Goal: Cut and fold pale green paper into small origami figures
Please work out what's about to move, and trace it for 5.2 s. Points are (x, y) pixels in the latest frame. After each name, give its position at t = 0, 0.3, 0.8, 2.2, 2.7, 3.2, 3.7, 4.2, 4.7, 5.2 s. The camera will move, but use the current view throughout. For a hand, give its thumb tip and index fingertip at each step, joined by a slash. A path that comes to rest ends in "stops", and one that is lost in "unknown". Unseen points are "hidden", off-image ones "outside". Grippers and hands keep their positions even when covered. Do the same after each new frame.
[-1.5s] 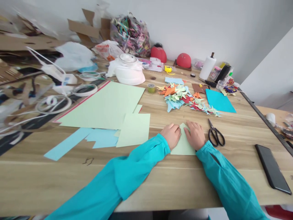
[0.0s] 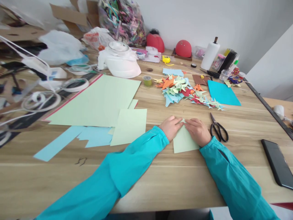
left hand: (179, 126)/(183, 123) (179, 126)/(184, 123) (179, 126)/(184, 122) (180, 124)/(181, 120) (174, 132)/(175, 126) (179, 130)/(179, 129) (183, 132)/(184, 126) (184, 133)/(184, 128) (183, 133)/(184, 127) (181, 127)/(181, 126)
right hand: (187, 126)/(183, 126) (186, 127)/(182, 126) (186, 127)/(182, 126) (182, 123)/(182, 121) (182, 123)/(181, 119) (180, 125)/(179, 120) (187, 124)/(184, 121) (188, 125)/(184, 121) (190, 122)/(191, 124) (188, 125)/(191, 128)

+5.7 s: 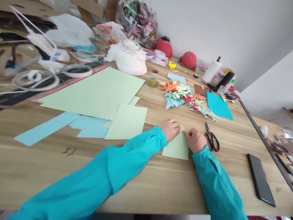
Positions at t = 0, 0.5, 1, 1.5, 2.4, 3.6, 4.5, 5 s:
left hand: (180, 131)/(180, 129) (181, 127)/(182, 118) (181, 130)/(181, 132) (180, 129)/(179, 132) (179, 133)/(178, 137) (175, 122)/(176, 124) (175, 120)/(175, 121) (179, 127)/(178, 129)
right hand: (184, 131)/(188, 137) (187, 129)/(188, 133) (182, 132)/(180, 134) (184, 132)/(182, 135) (181, 133)/(180, 135) (185, 131)/(184, 134) (188, 133)/(188, 138) (183, 131)/(184, 136)

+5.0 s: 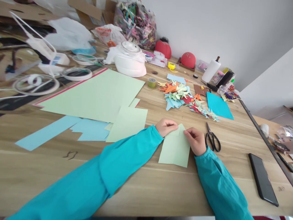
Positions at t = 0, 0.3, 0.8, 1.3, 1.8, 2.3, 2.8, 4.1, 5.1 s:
small pale green folded paper: (176, 147) (174, 157) (179, 155) (179, 155) (168, 160) (166, 162) (166, 165) (177, 151) (179, 148)
left hand: (179, 127)/(179, 130) (181, 136)/(180, 138) (180, 135)/(178, 138) (179, 132)/(178, 137) (179, 137)/(178, 140) (179, 139)/(178, 141) (181, 143)/(177, 142) (181, 129)/(179, 131) (180, 122)/(176, 126)
right hand: (184, 132)/(185, 136) (182, 132)/(183, 138) (187, 128)/(189, 135) (187, 129)/(190, 136) (180, 137)/(181, 140) (182, 137)/(181, 141) (179, 139)/(180, 143) (181, 134)/(183, 136) (184, 132)/(185, 135)

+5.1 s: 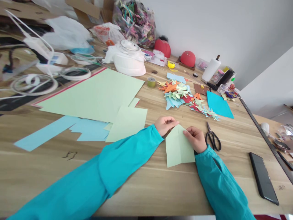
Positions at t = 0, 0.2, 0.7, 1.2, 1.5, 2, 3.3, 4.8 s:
left hand: (180, 122)/(176, 125) (177, 123)/(177, 124) (179, 134)/(181, 132) (178, 134)/(181, 131) (178, 134)/(181, 131) (178, 133)/(181, 130) (178, 133)/(181, 130) (177, 133)/(184, 128)

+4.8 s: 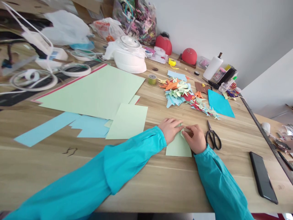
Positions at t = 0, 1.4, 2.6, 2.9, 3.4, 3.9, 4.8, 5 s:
left hand: (177, 131)/(184, 127) (178, 130)/(182, 126) (177, 131)/(182, 126) (178, 132)/(183, 126) (178, 131)/(183, 126) (180, 133)/(182, 127) stops
right hand: (183, 131)/(185, 128) (182, 133)/(180, 131) (184, 134)/(180, 131) (184, 133)/(180, 131) (184, 134)/(180, 131) (183, 134)/(180, 133) (181, 133)/(181, 129) (182, 134)/(182, 133)

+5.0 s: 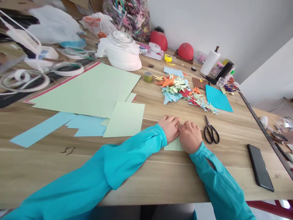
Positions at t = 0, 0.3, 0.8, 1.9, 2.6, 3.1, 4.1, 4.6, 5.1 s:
small pale green folded paper: (176, 143) (178, 140) (180, 139) (178, 141) (180, 141) (180, 141) (180, 139) (181, 138) (179, 140)
left hand: (180, 130)/(181, 123) (180, 130)/(182, 122) (181, 130)/(181, 122) (179, 131)/(178, 131) (177, 132)/(177, 132) (177, 133)/(177, 132) (179, 129)/(178, 129) (178, 128)/(179, 127) (179, 129)/(179, 127)
right hand: (180, 129)/(181, 129) (184, 138)/(184, 136) (185, 138)/(184, 133) (177, 129)/(180, 125) (176, 125)/(179, 121) (176, 125)/(179, 121) (179, 133)/(180, 126) (191, 146)/(187, 145) (182, 123)/(177, 120)

